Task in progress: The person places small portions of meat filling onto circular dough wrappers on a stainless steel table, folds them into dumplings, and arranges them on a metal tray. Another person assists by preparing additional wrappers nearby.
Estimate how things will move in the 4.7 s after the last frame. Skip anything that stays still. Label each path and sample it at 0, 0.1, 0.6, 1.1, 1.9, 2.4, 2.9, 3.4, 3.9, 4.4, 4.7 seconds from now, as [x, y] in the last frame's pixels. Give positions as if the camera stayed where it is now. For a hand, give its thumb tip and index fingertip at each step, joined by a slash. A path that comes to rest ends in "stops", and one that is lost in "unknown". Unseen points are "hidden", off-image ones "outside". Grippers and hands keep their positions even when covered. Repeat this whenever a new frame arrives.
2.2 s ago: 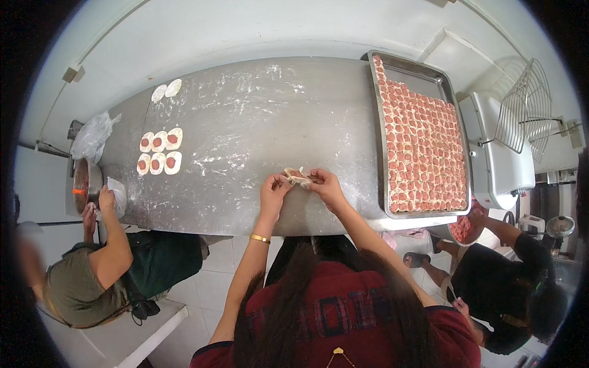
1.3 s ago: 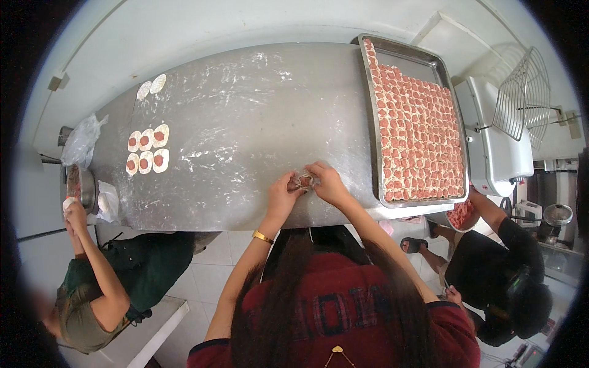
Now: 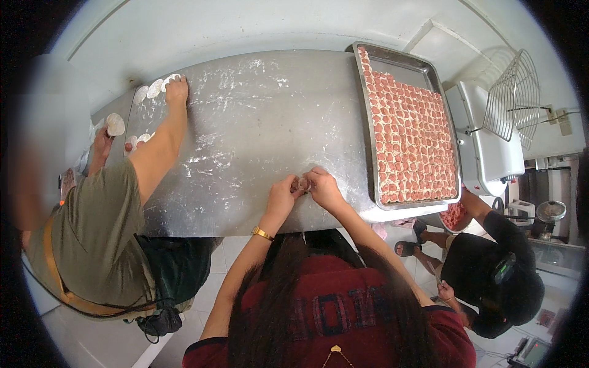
meat dumpling in round wrapper: [304, 183] [304, 182] [306, 181] [308, 178] [404, 73] [385, 80] [385, 82] [386, 81] [391, 80] hidden hidden
meat dumpling in round wrapper: hidden hidden hidden hidden [226, 191] [259, 184] [261, 184] [263, 185] [256, 187] [254, 188] [251, 189]
left hand: [303, 189]/[297, 183] [303, 189]/[297, 183] [274, 188]/[270, 184] [166, 181]/[159, 185] [218, 206]/[217, 207] [247, 210]/[244, 211] [248, 208]/[245, 207] [244, 205]/[245, 211] [235, 200]/[235, 201] [241, 192]/[237, 189] [248, 195]/[243, 190]
right hand: [313, 185]/[305, 177] [312, 184]/[304, 176] [311, 189]/[302, 178] [311, 186]/[302, 176] [400, 76]/[402, 71] [385, 83]/[381, 79] [388, 86]/[380, 79] [387, 81]/[381, 79] [400, 71]/[396, 62] [292, 172]/[284, 165] [268, 183]/[264, 176]

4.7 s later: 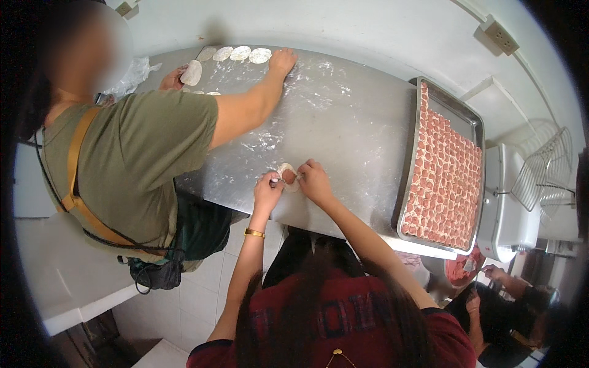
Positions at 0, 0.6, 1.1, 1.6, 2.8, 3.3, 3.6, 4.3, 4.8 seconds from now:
meat dumpling in round wrapper: [288, 177] [329, 191] [330, 192] [342, 185] [355, 206] [353, 202] [355, 203] [355, 199] [458, 125]
left hand: [280, 182]/[276, 176] [317, 193]/[318, 183] [322, 192]/[322, 185] [332, 190]/[332, 184] [353, 211]/[352, 201] [354, 209]/[353, 198] [353, 207]/[352, 198] [327, 191]/[328, 184] [314, 198]/[310, 192]
right hand: [302, 178]/[300, 170] [339, 196]/[338, 186] [338, 197]/[337, 187] [348, 195]/[349, 184] [364, 209]/[361, 199] [363, 209]/[360, 195] [364, 209]/[361, 196] [355, 210]/[351, 197] [456, 127]/[457, 121]

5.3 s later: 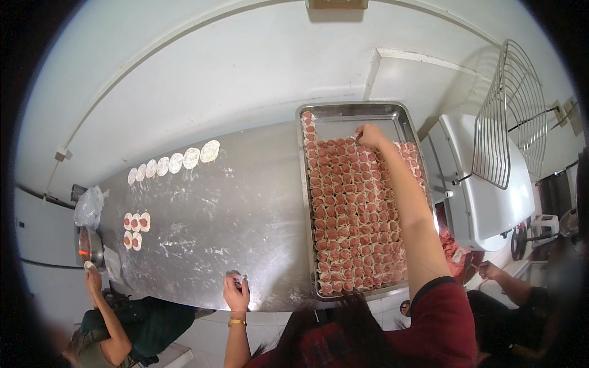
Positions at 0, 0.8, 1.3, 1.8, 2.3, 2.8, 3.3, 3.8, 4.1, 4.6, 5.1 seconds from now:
meat dumpling in round wrapper: [136, 241] [136, 241] [135, 242] [134, 243] [196, 271] [218, 279] [231, 277] [234, 279] [236, 278] [250, 281] [255, 283]
left hand: [243, 279]/[237, 277] [245, 279]/[240, 276] [209, 263]/[203, 259] [153, 245]/[144, 244] [216, 279]/[214, 271] [228, 275]/[224, 270] [237, 274]/[235, 263] [242, 273]/[242, 270] [244, 276]/[242, 270] [262, 279]/[256, 273] [269, 281]/[264, 272]
right hand: [360, 139]/[355, 133] [362, 136]/[362, 136] [359, 168]/[353, 161] [330, 255]/[318, 245] [260, 265]/[251, 256] [251, 277]/[248, 268] [258, 270]/[258, 259] [255, 270]/[254, 263] [264, 271]/[262, 264] [276, 276]/[270, 266] [277, 279]/[271, 270]

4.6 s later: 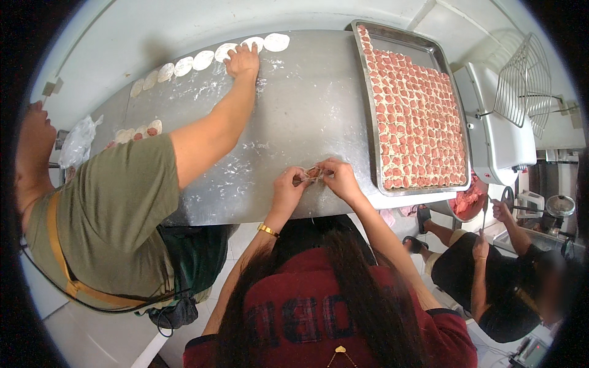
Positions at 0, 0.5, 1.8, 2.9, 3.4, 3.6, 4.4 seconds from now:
meat dumpling in round wrapper: [313, 173] [319, 174] [314, 177] [303, 176] [317, 166] [321, 163] [423, 202]
left hand: [308, 181]/[303, 173] [316, 183]/[311, 173] [317, 181]/[309, 174] [238, 166]/[239, 166] [134, 169]/[135, 178] [134, 164]/[135, 173] [136, 166]/[136, 178]
right hand: [325, 177]/[318, 165] [327, 179]/[320, 169] [328, 176]/[321, 165] [332, 176]/[323, 159] [323, 173]/[322, 156] [320, 171]/[318, 157] [414, 202]/[424, 191]

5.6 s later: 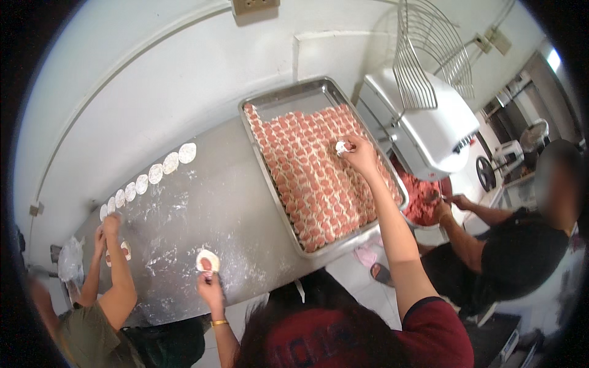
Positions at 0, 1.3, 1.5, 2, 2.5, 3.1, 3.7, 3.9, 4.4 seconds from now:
meat dumpling in round wrapper: [343, 147] [303, 115] [304, 116] [307, 113] [309, 112] hidden hidden hidden hidden
meat dumpling in round wrapper: [207, 263] [228, 262] [228, 263] [230, 261] [231, 261] [231, 255] [232, 256] [233, 257] [238, 258]
left hand: [213, 275]/[211, 277] [236, 276]/[231, 276] [237, 277]/[231, 277] [239, 275]/[233, 276] [239, 274]/[233, 275] [239, 269]/[234, 270] [237, 269]/[230, 268] [235, 270]/[228, 268] [234, 269]/[226, 259]
right hand: [343, 152]/[343, 140] [304, 116]/[296, 114] [308, 116]/[299, 115] [308, 112]/[302, 112] [310, 110]/[303, 111] [307, 96]/[300, 90] [259, 223]/[246, 224] [260, 241]/[252, 240] [247, 253]/[246, 246]

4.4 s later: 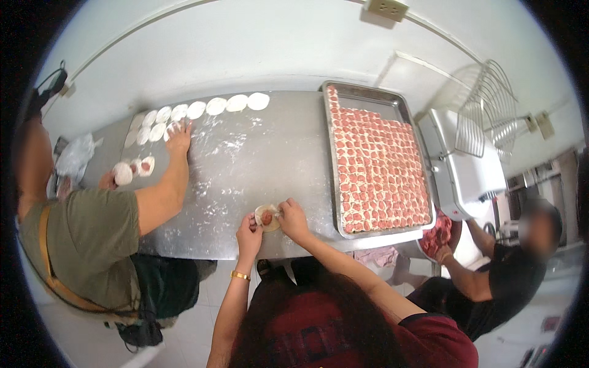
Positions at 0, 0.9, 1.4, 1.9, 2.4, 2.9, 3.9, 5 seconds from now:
meat dumpling in round wrapper: [268, 217] [278, 225] [279, 226] [285, 237] [286, 240] [288, 238] [290, 236] [350, 174]
left hand: [259, 226]/[255, 214] [270, 231]/[271, 219] [268, 234]/[268, 223] [281, 242]/[275, 235] [285, 248]/[281, 237] [289, 246]/[279, 238] [287, 240]/[284, 231] [257, 232]/[253, 224]
right hand: [278, 216]/[281, 209] [284, 232]/[283, 222] [287, 236]/[288, 223] [291, 242]/[288, 231] [295, 242]/[289, 233] [294, 240]/[289, 231] [297, 244]/[294, 229] [351, 182]/[352, 170]

